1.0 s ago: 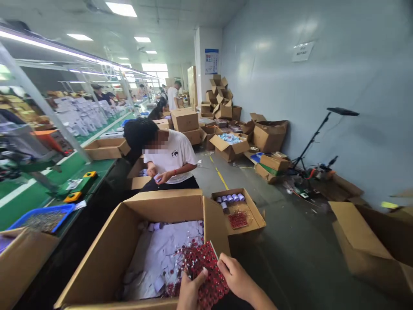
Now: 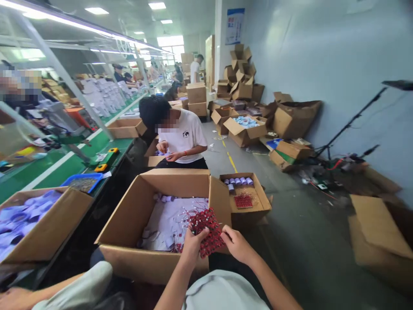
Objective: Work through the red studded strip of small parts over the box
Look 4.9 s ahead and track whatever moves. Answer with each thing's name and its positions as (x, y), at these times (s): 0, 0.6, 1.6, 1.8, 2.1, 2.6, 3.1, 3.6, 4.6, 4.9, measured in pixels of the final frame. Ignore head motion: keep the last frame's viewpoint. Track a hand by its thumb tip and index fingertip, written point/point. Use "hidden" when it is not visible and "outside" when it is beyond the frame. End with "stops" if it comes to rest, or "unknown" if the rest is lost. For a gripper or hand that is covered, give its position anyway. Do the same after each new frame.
red studded panel of small wired parts: (206, 232) (224, 231) (196, 243) (198, 254) (205, 246) (206, 240) (206, 242) (206, 252) (206, 250) (207, 255)
left hand: (210, 227)/(203, 221) (227, 227)/(220, 221) (188, 237)/(189, 222) (190, 240)/(193, 221) (188, 245)/(198, 222) (202, 230)/(203, 226) (204, 251)/(202, 235) (202, 261)/(201, 237) (209, 256)/(206, 243) (210, 263)/(207, 245)
right hand: (221, 233)/(227, 241) (258, 239)/(254, 241) (213, 234)/(206, 232) (212, 227)/(211, 236) (220, 236)/(221, 240) (221, 247)/(220, 257) (219, 252)/(218, 258) (219, 261)/(221, 262) (224, 239)/(225, 252) (219, 247)/(222, 258)

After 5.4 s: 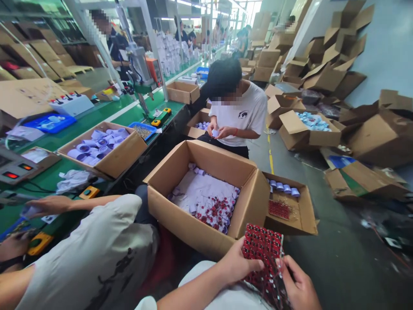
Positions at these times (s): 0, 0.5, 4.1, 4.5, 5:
red studded panel of small wired parts: (263, 261) (260, 264) (260, 241) (257, 243) (256, 237)
left hand: (272, 273)/(264, 247) (268, 270)/(263, 252) (262, 247)/(253, 232) (264, 246)/(252, 235) (264, 251)/(255, 234)

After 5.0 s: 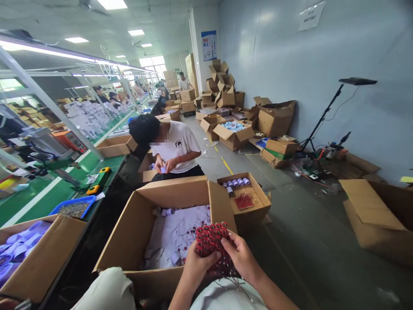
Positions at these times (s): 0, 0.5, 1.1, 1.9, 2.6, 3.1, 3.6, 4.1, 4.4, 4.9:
red studded panel of small wired parts: (213, 245) (211, 243) (213, 239) (212, 235) (213, 237) (222, 235) (220, 233) (219, 230) stops
left hand: (222, 253)/(215, 243) (216, 247)/(211, 241) (214, 247)/(215, 246) (214, 240)/(213, 245) (216, 241)/(214, 241) (218, 240)/(218, 233) (215, 241)/(218, 243) (215, 238)/(218, 238) stops
right hand: (221, 236)/(213, 232) (215, 238)/(212, 230) (211, 238)/(207, 237) (212, 232)/(208, 228) (211, 235)/(207, 227) (215, 227)/(214, 226) (216, 235)/(212, 231) (214, 233)/(213, 232) (214, 233)/(212, 231) (217, 231)/(214, 231)

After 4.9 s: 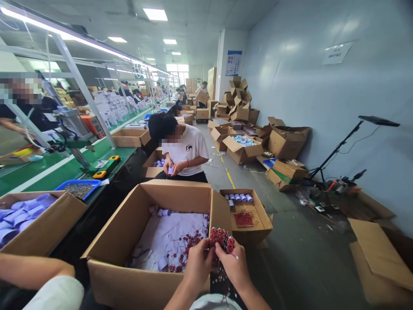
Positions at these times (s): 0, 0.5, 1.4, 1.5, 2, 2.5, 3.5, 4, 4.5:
red studded panel of small wired parts: (221, 240) (220, 237) (207, 238) (201, 239) (199, 228) (198, 229) (198, 225) stops
left hand: (213, 248)/(217, 247) (213, 242)/(216, 239) (191, 243)/(192, 248) (191, 245)/(193, 247) (193, 233)/(195, 238) (190, 229)/(192, 232) (189, 228)/(187, 238) (172, 219)/(181, 223) unknown
right hand: (217, 242)/(214, 242) (213, 238)/(214, 237) (199, 234)/(201, 237) (193, 233)/(197, 234) (191, 225)/(194, 226) (190, 225)/(193, 226) (189, 225)/(192, 224) (188, 224)/(191, 226) (188, 225)/(189, 227)

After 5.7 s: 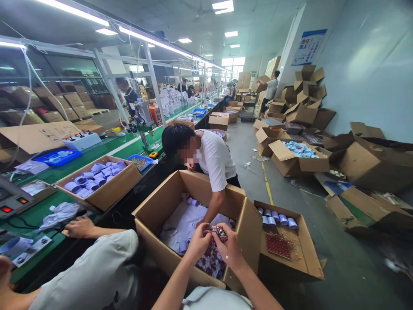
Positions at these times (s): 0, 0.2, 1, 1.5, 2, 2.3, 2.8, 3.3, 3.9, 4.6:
red studded panel of small wired parts: (219, 233) (224, 227) (229, 227) (223, 232) (220, 233) (222, 230) (217, 234) (216, 234) (219, 231) (221, 232)
left hand: (213, 235)/(212, 226) (213, 229)/(210, 222) (223, 233)/(223, 238) (217, 233)/(213, 241) (213, 232)/(217, 238) (212, 232)/(216, 230) (212, 232)/(211, 228) (211, 246)/(209, 222) (212, 234)/(217, 231) (213, 232)/(218, 233)
right hand: (212, 232)/(212, 231) (215, 225)/(217, 222) (222, 219)/(223, 220) (219, 223)/(219, 224) (213, 226)/(213, 227) (216, 223)/(215, 219) (210, 229)/(209, 229) (207, 236)/(208, 235) (212, 227)/(211, 229) (213, 227)/(214, 229)

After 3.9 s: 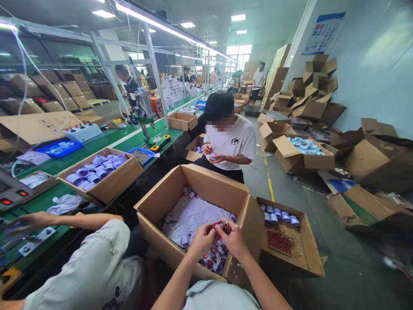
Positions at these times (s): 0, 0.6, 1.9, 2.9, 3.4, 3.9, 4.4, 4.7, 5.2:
red studded panel of small wired parts: (222, 228) (225, 229) (221, 228) (228, 225) (216, 230) (225, 229) (216, 226) (215, 227) (211, 224)
left hand: (214, 230)/(220, 228) (216, 229)/(221, 230) (215, 219)/(214, 212) (213, 229)/(215, 224) (214, 231)/(207, 226) (214, 218)/(216, 221) (221, 237)/(219, 234) (219, 240)/(218, 235) (216, 234)/(214, 230)
right hand: (215, 225)/(215, 226) (217, 225)/(217, 226) (209, 228)/(211, 229) (218, 221)/(218, 217) (212, 231)/(211, 231) (222, 210)/(218, 215) (221, 212)/(218, 214) (220, 213)/(221, 214) (216, 213)/(216, 213)

